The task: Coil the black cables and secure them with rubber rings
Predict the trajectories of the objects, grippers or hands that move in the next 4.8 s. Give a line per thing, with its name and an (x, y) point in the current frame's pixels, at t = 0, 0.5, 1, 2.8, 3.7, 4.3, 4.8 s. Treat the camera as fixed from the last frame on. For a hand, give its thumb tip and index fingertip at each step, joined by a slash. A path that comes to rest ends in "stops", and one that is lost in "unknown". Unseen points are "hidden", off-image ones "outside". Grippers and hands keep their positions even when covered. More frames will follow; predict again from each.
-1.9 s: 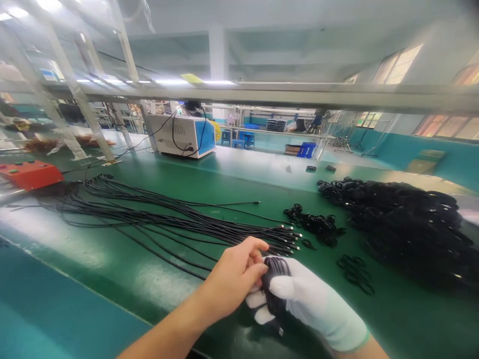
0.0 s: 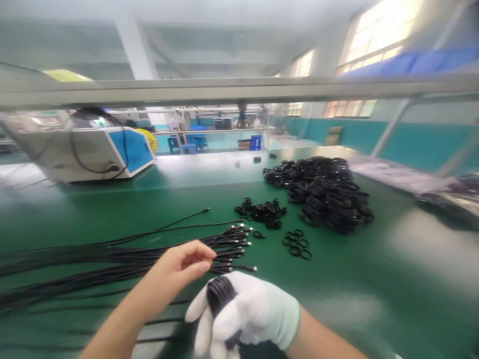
black cable: (223, 307) (253, 272) (283, 235) (223, 280) (211, 289) (228, 284) (227, 284)
small bunch of black rubber rings: (297, 244) (293, 250) hidden (260, 253) stops
black rubber ring: hidden hidden hidden (200, 297) (205, 290) (208, 285) (204, 259)
left hand: (214, 266)/(219, 263) (307, 257)/(309, 244) (247, 243)/(254, 240) (198, 305)/(190, 313) (206, 297)/(213, 292) (203, 295)/(201, 285) (200, 269)/(202, 252)

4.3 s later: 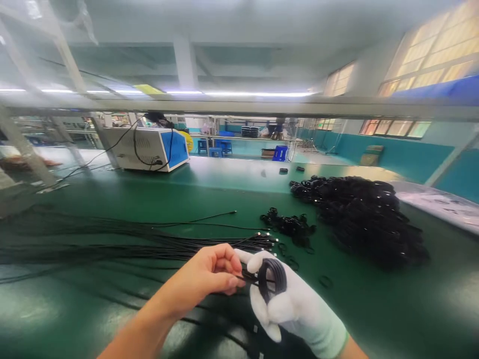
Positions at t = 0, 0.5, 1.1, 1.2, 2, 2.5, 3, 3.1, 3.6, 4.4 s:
black cable: (272, 281) (268, 282) (250, 274) (254, 275) (245, 279) (247, 282) (244, 279) (244, 279) (248, 283) (244, 283)
black rubber ring: (249, 278) (246, 254) (244, 262) hidden hidden hidden hidden hidden hidden hidden
left hand: (244, 285)/(242, 277) (242, 261)/(244, 247) (241, 268)/(249, 257) (242, 267)/(249, 255) (248, 280)/(243, 284) (238, 271)/(241, 269) (231, 266)/(247, 260) (231, 264)/(243, 253) (241, 284)/(242, 296) (238, 281)/(250, 257)
right hand: (276, 317)/(256, 270) (261, 313)/(243, 264) (253, 266)/(240, 263) (254, 263)/(237, 273) (241, 298)/(233, 274) (245, 295)/(234, 278) (242, 294)/(234, 278) (247, 288)/(236, 274) (251, 294)/(237, 282) (257, 266)/(233, 279)

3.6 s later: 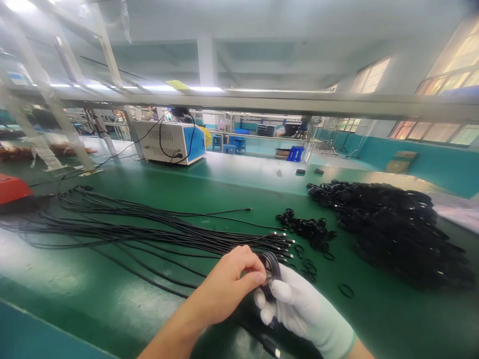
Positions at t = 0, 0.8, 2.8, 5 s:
left hand: (262, 276)/(264, 287) (261, 272)/(272, 251) (246, 226)/(245, 222) unknown
right hand: (272, 286)/(257, 274) (277, 261)/(253, 270) (302, 243)/(305, 229) (365, 227)/(366, 225)

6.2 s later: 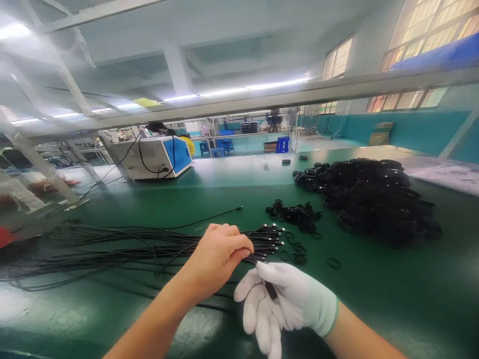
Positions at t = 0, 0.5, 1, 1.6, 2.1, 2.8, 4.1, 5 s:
black cable: (258, 273) (275, 235) (271, 282) (276, 282) (265, 302) (267, 291) (264, 297) (268, 276)
left hand: (245, 247)/(255, 258) (244, 242)/(247, 251) (262, 304)/(260, 307) (247, 255)/(251, 268) (261, 282)/(253, 280) (258, 298)/(251, 305) (249, 302)/(242, 314) (240, 301)/(245, 309)
right hand: (261, 265)/(239, 298) (317, 223)/(304, 227) (275, 237)/(259, 239) (275, 259)/(250, 255) (267, 302)/(242, 312) (259, 279)/(245, 273) (252, 291)/(239, 283) (264, 253)/(252, 245)

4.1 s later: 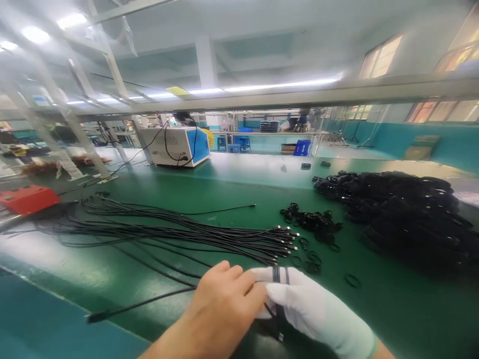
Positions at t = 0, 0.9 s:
black cable: (278, 294) (281, 275)
left hand: (261, 296)/(253, 306) (249, 294)/(253, 302)
right hand: (267, 286)/(252, 275) (281, 251)/(268, 241)

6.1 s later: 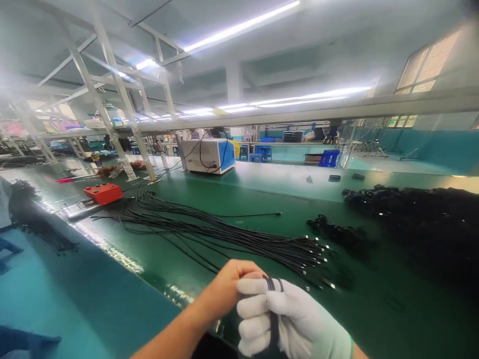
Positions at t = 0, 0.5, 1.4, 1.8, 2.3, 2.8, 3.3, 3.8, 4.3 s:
black cable: (273, 314) (278, 285) (277, 290) (267, 290) (265, 316) (270, 323) (266, 302) (271, 307) (275, 321)
left hand: (265, 282)/(266, 296) (256, 319)/(258, 329) (248, 325)/(256, 329) (259, 307)/(254, 317) (262, 296)/(257, 293) (264, 298)/(261, 295) (253, 291)/(258, 292) (261, 306)/(266, 297) (259, 309)/(271, 308)
right hand: (278, 304)/(266, 299) (272, 272)/(261, 261) (270, 270)/(259, 262) (257, 288)/(253, 283) (254, 308)/(246, 306) (266, 309)/(248, 320) (263, 314)/(249, 332) (270, 333)/(264, 358) (268, 341)/(254, 336)

